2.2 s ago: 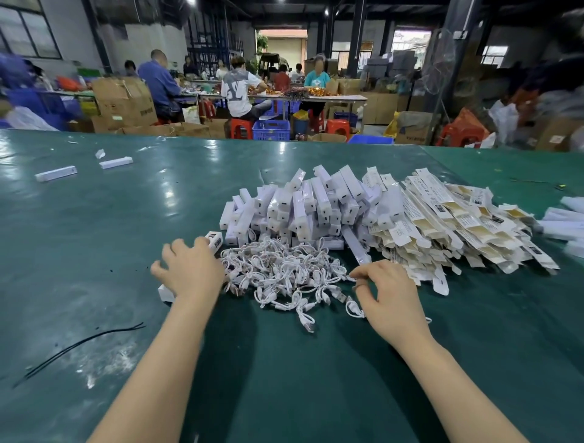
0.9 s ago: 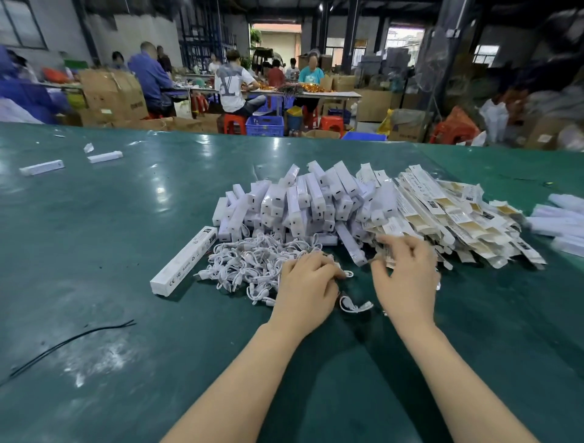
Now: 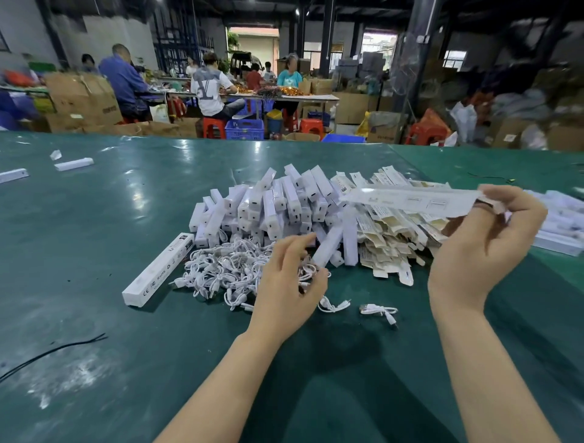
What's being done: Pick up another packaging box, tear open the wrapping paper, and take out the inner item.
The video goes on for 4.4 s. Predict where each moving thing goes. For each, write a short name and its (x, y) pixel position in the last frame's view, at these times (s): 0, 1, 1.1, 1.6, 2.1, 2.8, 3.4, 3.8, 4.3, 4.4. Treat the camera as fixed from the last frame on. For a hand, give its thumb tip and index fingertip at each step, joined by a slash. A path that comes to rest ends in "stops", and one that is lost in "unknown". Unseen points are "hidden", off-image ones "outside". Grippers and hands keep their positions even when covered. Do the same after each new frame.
long white printed packaging box: (418, 200) (328, 286) (330, 286) (330, 332) (310, 332) (314, 340) (318, 347) (315, 350) (305, 290) (316, 264)
white plastic light bar: (349, 236) hidden hidden hidden hidden hidden hidden hidden (356, 286) (349, 288)
left hand: (324, 269)/(315, 235) (361, 283)/(336, 239) (363, 286)/(335, 234) (336, 263)/(328, 236) (322, 253)/(337, 242) (331, 258)/(339, 250) (341, 271)/(338, 249) (338, 272)/(334, 251) (278, 236)/(281, 238) (273, 234)/(276, 237)
right hand: (482, 204)/(485, 191) (350, 237)/(372, 214) (351, 239)/(373, 214) (335, 254)/(338, 246) (321, 257)/(323, 250) (339, 249)/(336, 246) (350, 262)/(338, 257) (345, 263)/(334, 262) (373, 264)/(365, 250) (355, 286)/(345, 265)

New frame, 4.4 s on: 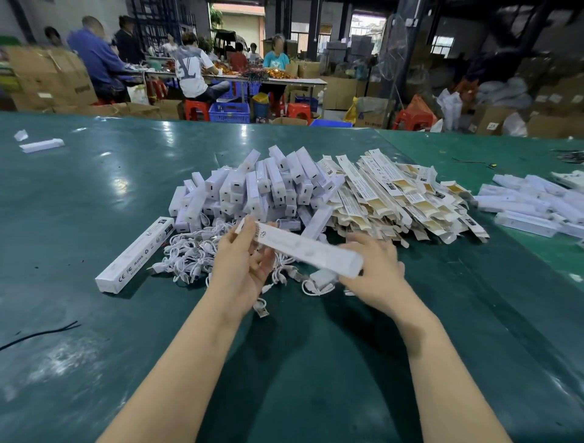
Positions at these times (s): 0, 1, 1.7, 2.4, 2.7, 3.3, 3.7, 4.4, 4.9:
long white printed packaging box: (299, 247) (311, 220) (309, 238) (310, 236) (314, 232) (331, 238) (325, 241) (325, 245) (328, 260)
white plastic light bar: (333, 271) (408, 209) (410, 211) (410, 207) (408, 206) (399, 212) (375, 223) hidden hidden
left hand: (255, 217)/(259, 221) (280, 240)/(289, 243) (278, 244)/(278, 247) (272, 238)/(271, 242) (274, 225)/(269, 236) (298, 236)/(288, 244) (290, 232)/(284, 245) (295, 238)/(295, 246) (332, 276)/(337, 272)
right hand: (339, 269)/(329, 248) (412, 206)/(439, 197) (416, 206)/(437, 204) (414, 200)/(452, 193) (407, 205)/(440, 189) (397, 211)/(421, 189) (383, 213)/(382, 207) (372, 215)/(362, 218) (367, 215)/(362, 209)

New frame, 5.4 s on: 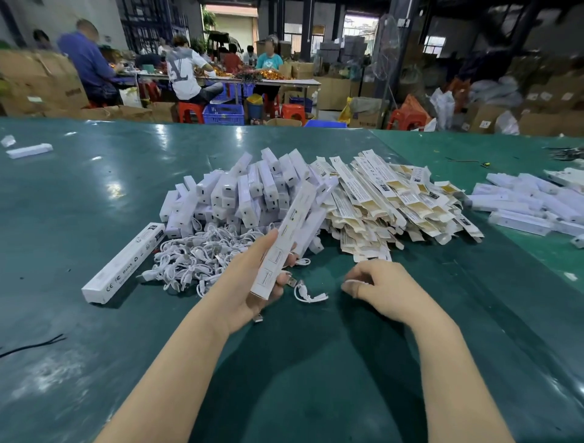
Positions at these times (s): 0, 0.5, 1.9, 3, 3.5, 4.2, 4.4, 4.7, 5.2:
long white printed packaging box: (284, 240) (308, 267) (299, 263) (307, 264) (302, 292) (288, 288) (286, 291) (291, 304) (303, 307)
bundled white USB cable: (356, 283) (421, 217) (363, 223) hidden hidden hidden hidden hidden hidden
left hand: (280, 231)/(298, 241) (296, 255)/(308, 271) (291, 249)/(303, 264) (301, 252)/(313, 265) (335, 284)/(327, 254) (335, 268)/(309, 216) (330, 266)/(307, 224) (316, 270)/(302, 218) (328, 302)/(337, 272)
right hand: (339, 285)/(342, 282) (411, 205)/(422, 206) (351, 219)/(363, 212) (354, 228)/(347, 227) (344, 229)/(334, 227) (329, 222)/(316, 223) (316, 232)/(302, 219) (315, 230)/(306, 240) (337, 228)/(327, 243)

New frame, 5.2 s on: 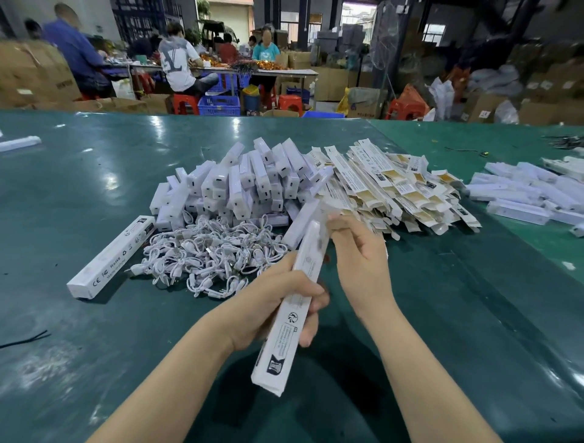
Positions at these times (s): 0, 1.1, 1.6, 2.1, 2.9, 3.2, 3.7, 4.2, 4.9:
long white printed packaging box: (295, 300) (284, 259) (280, 260) (277, 263) (270, 268) (277, 264) (292, 255) (304, 252) (262, 215)
left hand: (320, 294)/(331, 263) (317, 253)/(308, 223) (309, 258)/(300, 224) (306, 257)/(297, 222) (304, 258)/(295, 227) (309, 260)/(297, 230) (256, 227)/(286, 248) (293, 246)/(293, 247) (265, 223)/(254, 206)
right hand: (330, 218)/(319, 234) (319, 215)/(311, 213) (321, 215)/(302, 222) (308, 225)/(301, 215) (299, 236)/(300, 231) (316, 224)/(317, 219) (352, 220)/(346, 216) (357, 222)/(351, 218) (335, 223)/(329, 210)

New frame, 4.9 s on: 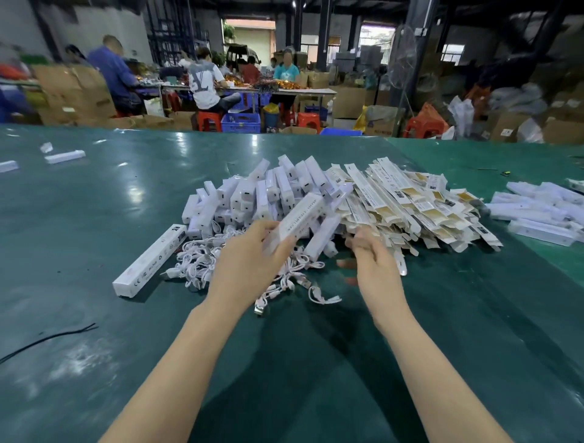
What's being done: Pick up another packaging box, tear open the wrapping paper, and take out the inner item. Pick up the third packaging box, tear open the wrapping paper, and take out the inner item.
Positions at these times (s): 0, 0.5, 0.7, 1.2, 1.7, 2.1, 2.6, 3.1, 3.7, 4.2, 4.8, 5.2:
long white printed packaging box: (290, 227) (139, 249) (142, 249) (139, 257) stops
long white printed packaging box: hidden hidden hidden hidden (393, 178) (393, 178) (388, 179) (387, 152) (316, 266) (337, 275) (324, 295) (318, 326)
left hand: (290, 234)/(279, 218) (152, 236)/(137, 253) (175, 247)/(145, 263) (241, 212)/(238, 199) (302, 260)/(311, 251) (303, 262)/(314, 253) (304, 263)/(316, 258) (328, 246)/(295, 207) (331, 250)/(338, 269) (339, 255)/(322, 222) (345, 264)/(323, 213) (336, 273)/(328, 245)
right hand: (354, 237)/(349, 224) (330, 258)/(323, 246) (329, 259)/(321, 249) (330, 261)/(319, 255) (350, 250)/(345, 240) (408, 226)/(409, 209) (394, 215)/(386, 212) (371, 224)/(361, 220) (336, 233)/(327, 234) (336, 235)/(345, 204) (320, 245)/(324, 218) (321, 242)/(321, 247)

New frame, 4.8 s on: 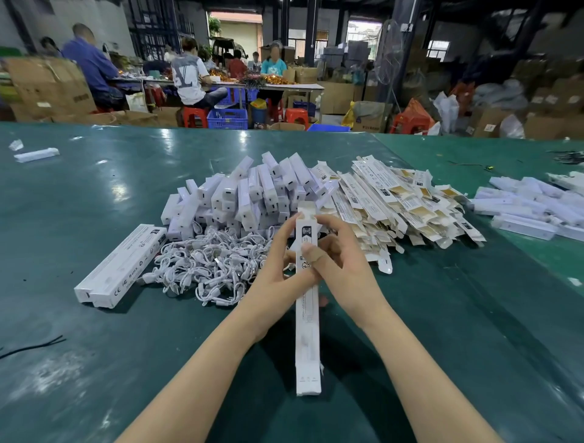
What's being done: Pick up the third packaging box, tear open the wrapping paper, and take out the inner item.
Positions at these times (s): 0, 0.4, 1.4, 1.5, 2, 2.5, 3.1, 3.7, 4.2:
long white printed packaging box: (308, 300) (302, 332) (294, 334) (293, 333) (291, 328) (294, 328) (292, 335) (299, 283) (316, 246)
left hand: (329, 265)/(307, 212) (320, 275)/(312, 245) (330, 274)/(307, 231) (328, 273)/(307, 232) (325, 267)/(310, 248) (331, 269)/(312, 244) (326, 270)/(307, 239) (276, 229)/(265, 236) (303, 235)/(307, 231)
right hand: (303, 246)/(307, 218) (305, 242)/(304, 248) (311, 242)/(304, 245) (304, 246)/(303, 241) (309, 242)/(305, 236) (321, 235)/(312, 233) (304, 249)/(307, 248) (291, 269)/(285, 242) (311, 231)/(318, 221)

